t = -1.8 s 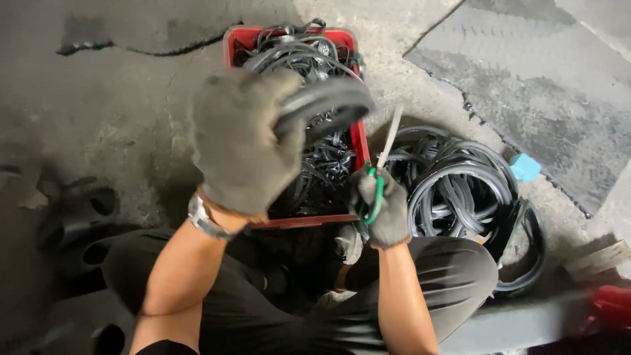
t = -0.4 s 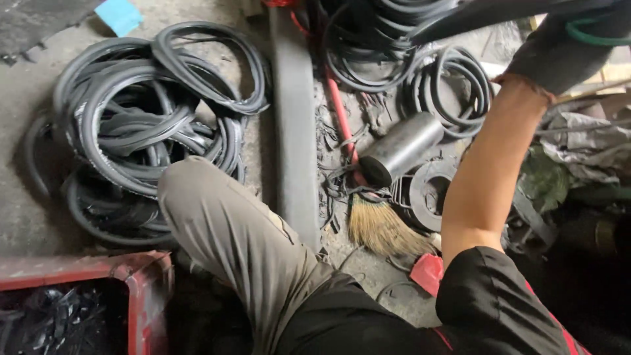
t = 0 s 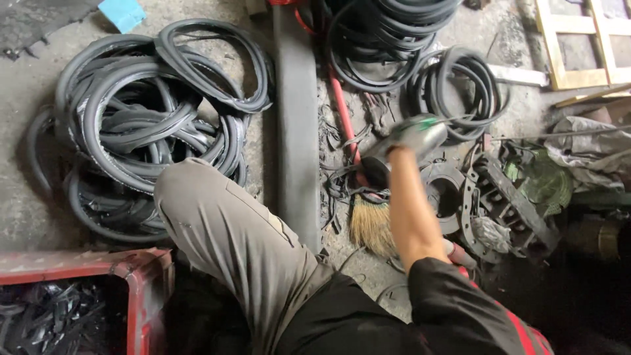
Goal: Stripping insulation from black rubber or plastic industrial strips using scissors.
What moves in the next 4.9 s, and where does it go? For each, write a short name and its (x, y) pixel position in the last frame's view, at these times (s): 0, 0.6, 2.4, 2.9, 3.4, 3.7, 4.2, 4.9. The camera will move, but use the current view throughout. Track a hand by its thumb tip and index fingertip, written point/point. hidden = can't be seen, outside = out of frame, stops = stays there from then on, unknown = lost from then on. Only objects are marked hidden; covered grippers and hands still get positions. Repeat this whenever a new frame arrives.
green-handled scissors: (434, 122) (246, 93) hidden hidden outside outside outside outside
black rubber ring with ragged edge: (214, 65) (214, 65) hidden outside outside outside outside outside
left hand: (65, 310)/(63, 308) outside outside outside outside outside outside outside
right hand: (424, 102)/(415, 104) (243, 102)/(254, 103) unknown

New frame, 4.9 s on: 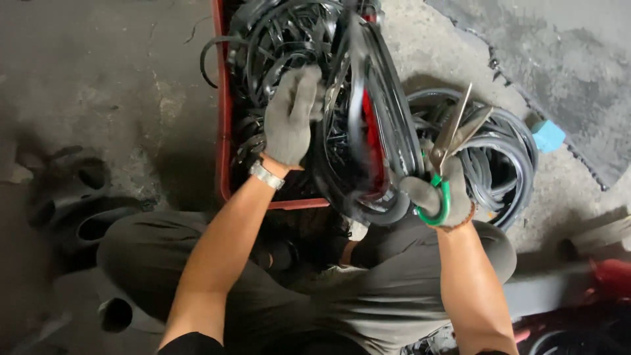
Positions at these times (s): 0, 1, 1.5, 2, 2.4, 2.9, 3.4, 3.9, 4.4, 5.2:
green-handled scissors: (440, 160) (440, 121) (566, 167) (591, 197) (567, 185) (438, 128) (485, 165) (613, 220) (574, 204) (489, 140)
black rubber ring with ragged edge: (370, 123) (370, 152) (419, 152) (449, 146) (437, 143) (354, 104) (385, 150) (462, 140) (462, 125) (380, 107)
thin black rubber strip: hidden (372, 47) (285, 80) (316, 64) hidden hidden hidden hidden hidden hidden
thin black rubber strip: hidden hidden hidden hidden hidden hidden (302, 62) (236, 63) (270, 104) hidden
left hand: (312, 75)/(319, 80) (361, 65)/(352, 73) (250, 28)/(249, 32) (252, 42)/(243, 30) (369, 27)/(344, 43) (427, 116)/(414, 101) outside outside outside (450, 59)/(420, 58)
right hand: (404, 187)/(404, 146) (399, 152)/(389, 131) (465, 166)/(468, 154) (485, 197)/(487, 185) (483, 203)/(488, 189) (415, 137)/(410, 132) (436, 181)/(434, 158) (468, 222)/(474, 191) (475, 190)/(478, 175) (446, 165)/(447, 125)

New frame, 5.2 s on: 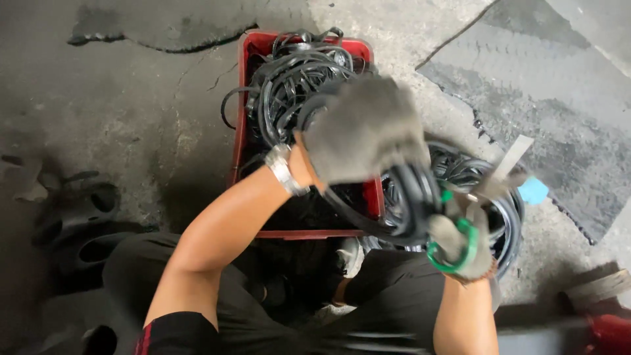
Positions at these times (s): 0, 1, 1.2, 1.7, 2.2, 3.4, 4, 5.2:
green-handled scissors: (475, 205) (509, 203) (508, 197) (506, 187) (550, 192) hidden (463, 114) (472, 239)
black rubber ring with ragged edge: (380, 173) (399, 176) (400, 172) (398, 159) (438, 164) (457, 160) (399, 141) (402, 174)
long thin black rubber strip: hidden (391, 147) (391, 142) (399, 139) (369, 172) (258, 144) (344, 164) (289, 145)
left hand: (431, 148)/(409, 142) (225, 89)/(220, 100) (287, 105)/(279, 105) (405, 140)/(425, 138) (351, 209)/(354, 212) (199, 112)/(200, 114) (363, 212)/(353, 202) (293, 111)/(290, 122)
right hand: (438, 224)/(439, 188) (470, 215)/(456, 216) (472, 208)/(471, 206) (468, 196)/(476, 186) (533, 186)/(510, 180) (612, 186)/(591, 184) (454, 106)/(441, 102) (451, 234)/(440, 235)

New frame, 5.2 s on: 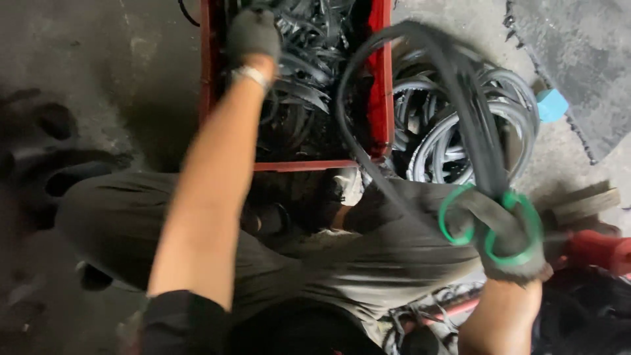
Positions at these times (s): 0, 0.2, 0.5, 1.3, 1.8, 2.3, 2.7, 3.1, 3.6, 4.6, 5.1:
green-handled scissors: (503, 217) (508, 203) (526, 187) (502, 238) (499, 196) (459, 200) (405, 218) (398, 202) (397, 214) (388, 207) (380, 189)
black rubber ring with ragged edge: (426, 128) (431, 126) (448, 116) (462, 126) (417, 69) (348, 71) (348, 69) (336, 67) (355, 84) (346, 91) (349, 90)
long thin black rubber strip: (271, 69) (252, 78) (250, 86) (251, 101) stops
left hand: (274, 17)/(271, 33) (254, 39)/(240, 34) (233, 24)/(221, 37) outside/(485, 33) (483, 64)/(470, 64) (326, 48)/(367, 27) (287, 6)/(407, 27) (325, 63)/(393, 40) (339, 77)/(400, 58) (317, 69)/(375, 86) (331, 72)/(372, 84)
right hand: (478, 209)/(463, 207) (480, 207)/(475, 205) (507, 191)/(488, 191) (463, 256)/(468, 222) (476, 184)/(470, 166) (423, 196)/(440, 195) (390, 222)/(409, 227) (390, 224)/(405, 220) (390, 229)/(408, 215) (379, 224)/(403, 208) (371, 205)/(397, 192)

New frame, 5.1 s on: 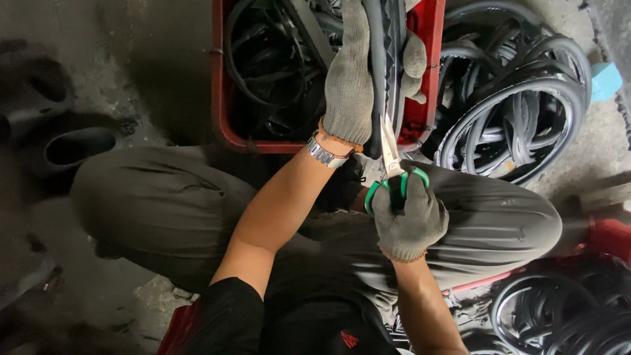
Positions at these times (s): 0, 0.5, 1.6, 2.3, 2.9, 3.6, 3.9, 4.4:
green-handled scissors: (392, 168) (390, 158) (400, 163) (404, 165) (404, 158) (404, 149) (406, 146) (408, 151)
black rubber ring with ragged edge: (375, 54) (376, 57) (386, 61) (387, 63) (385, 65) (388, 60) (385, 59) (387, 54)
left hand: (359, 31)/(400, 50) (375, 50)/(384, 51) (367, 31)/(407, 65) (360, 28)/(416, 59) (357, 32)/(426, 52) (368, 38)/(420, 55) (357, 33)/(425, 60) (361, 44)/(431, 24)
right hand: (380, 184)/(410, 172) (375, 173)/(408, 163) (391, 180)/(416, 162) (394, 182)/(419, 165) (392, 174)/(419, 161) (389, 165)/(423, 154) (391, 163)/(422, 153) (395, 170)/(425, 153)

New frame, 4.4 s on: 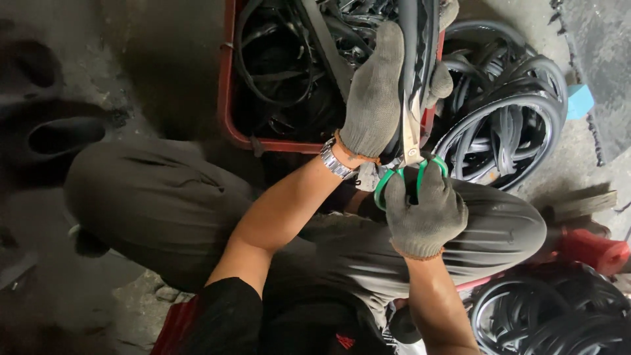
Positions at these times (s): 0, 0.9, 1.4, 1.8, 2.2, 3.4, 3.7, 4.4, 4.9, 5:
green-handled scissors: (411, 153) (418, 143) (419, 138) (424, 144) (424, 136) (411, 171) (405, 171) (409, 167) (406, 174) (404, 174)
black rubber ring with ragged edge: (404, 54) (406, 51) (406, 51) (414, 49) (412, 49) (425, 55) (408, 57) (404, 61) (399, 63) (399, 63)
left hand: (383, 41)/(448, 28) (390, 42)/(438, 20) (387, 34)/(441, 25) (392, 44)/(448, 24) (392, 46)/(444, 30) (424, 44)/(442, 57) (380, 28)/(438, 27) (380, 25)/(433, 38) (371, 21)/(430, 38) (371, 25)/(429, 37)
right hand: (397, 171)/(428, 156) (397, 162)/(436, 151) (401, 158)/(433, 151) (401, 162)/(439, 148) (406, 158)/(444, 143) (392, 184)/(423, 171) (388, 190)/(420, 176) (393, 188)/(425, 175) (391, 192)/(418, 181) (391, 192)/(420, 180)

